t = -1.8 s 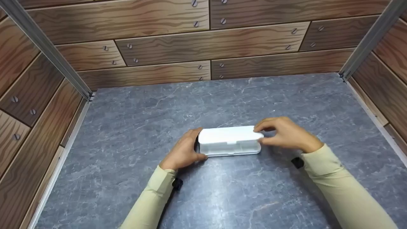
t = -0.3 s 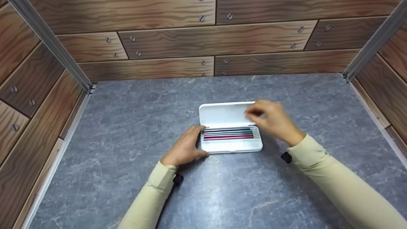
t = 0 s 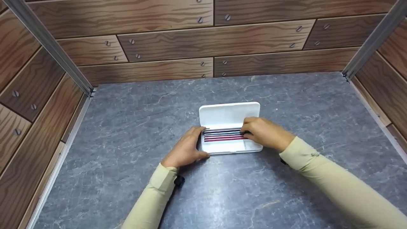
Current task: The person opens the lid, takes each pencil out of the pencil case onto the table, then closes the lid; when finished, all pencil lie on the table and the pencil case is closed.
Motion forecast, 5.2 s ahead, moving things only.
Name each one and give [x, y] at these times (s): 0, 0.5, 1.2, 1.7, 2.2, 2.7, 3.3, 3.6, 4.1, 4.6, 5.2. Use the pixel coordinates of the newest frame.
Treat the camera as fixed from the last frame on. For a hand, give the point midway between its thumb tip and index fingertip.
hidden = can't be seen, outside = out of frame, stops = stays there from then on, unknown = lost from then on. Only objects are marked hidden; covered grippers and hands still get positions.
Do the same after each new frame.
black striped pencil: hidden hidden [227, 134] [259, 112] [268, 136] [266, 136] hidden hidden hidden hidden hidden
right hand: [247, 137] [248, 137] [247, 138] [272, 127] [274, 141] [271, 144] [250, 133] [247, 137] stops

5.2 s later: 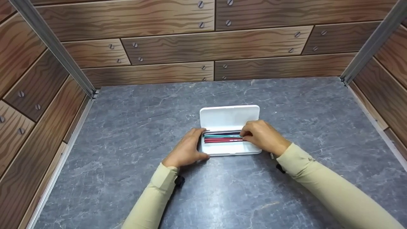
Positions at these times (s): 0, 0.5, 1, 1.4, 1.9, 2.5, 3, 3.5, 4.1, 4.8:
teal striped pencil: [226, 135] [242, 121] [271, 115] [271, 133] [270, 135] [262, 122] stops
red striped pencil: hidden hidden hidden hidden hidden hidden hidden [226, 140] [224, 139] [238, 125]
right hand: [246, 139] [254, 132] [273, 126] [274, 141] [274, 143] [269, 134] [247, 140] [247, 142] [247, 141] [257, 134]

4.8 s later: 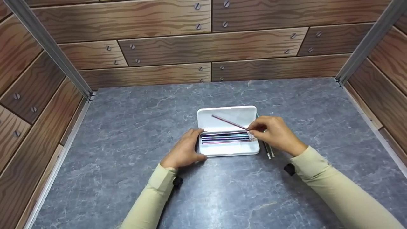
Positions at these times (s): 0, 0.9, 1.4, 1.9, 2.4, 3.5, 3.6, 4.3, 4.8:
red striped pencil: [234, 125] [272, 130] [269, 134] [261, 123] stops
dark blue striped pencil: hidden hidden hidden hidden hidden hidden hidden [223, 134] [243, 119]
right hand: [254, 134] [280, 138] [275, 143] [273, 135] [244, 136] [242, 140] [242, 141] [243, 139] [259, 129]

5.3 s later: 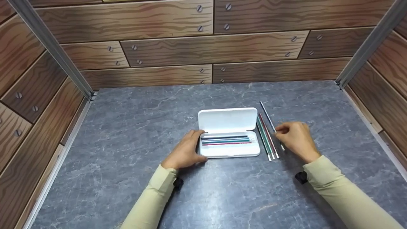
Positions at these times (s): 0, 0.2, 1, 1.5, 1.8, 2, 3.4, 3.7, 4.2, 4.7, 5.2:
dark blue striped pencil: [272, 125] [274, 131] [272, 135] [272, 128] stops
pink-red striped pencil: [228, 144] [228, 144] [228, 144] [228, 144] [228, 144] hidden [225, 140] [232, 124] [270, 117] [277, 130] [276, 134]
right hand: [279, 134] [280, 138] [277, 142] [258, 133] [242, 144] [242, 146] [242, 145] [249, 135] [275, 128] [280, 138] [279, 141]

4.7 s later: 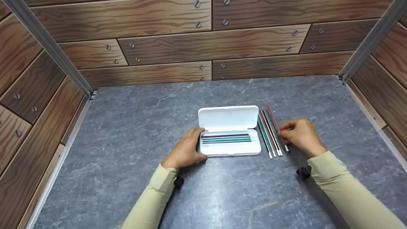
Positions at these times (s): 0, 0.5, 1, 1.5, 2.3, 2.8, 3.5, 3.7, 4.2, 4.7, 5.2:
pink-red striped pencil: [277, 127] [276, 132] [275, 132] [275, 132] [271, 122] stops
teal striped pencil: hidden hidden hidden hidden hidden hidden [223, 141] [223, 140] [226, 133] [245, 119] [275, 119]
right hand: [282, 135] [280, 138] [279, 138] [279, 136] [246, 137] [244, 141] [245, 141] [244, 141] [245, 139] [261, 129] [282, 131]

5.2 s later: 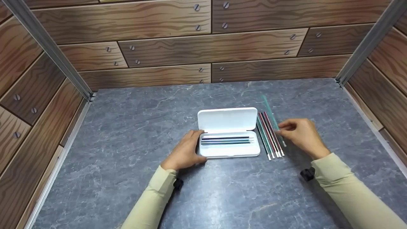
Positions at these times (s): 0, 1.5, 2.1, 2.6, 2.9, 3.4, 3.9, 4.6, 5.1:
black striped pencil: [227, 137] [227, 137] [227, 137] [225, 140] [225, 138] [231, 131] [261, 123] [283, 131] [280, 131]
right hand: [281, 133] [264, 132] [246, 143] [246, 143] [247, 142] [253, 139] [274, 137] [289, 143] [287, 143]

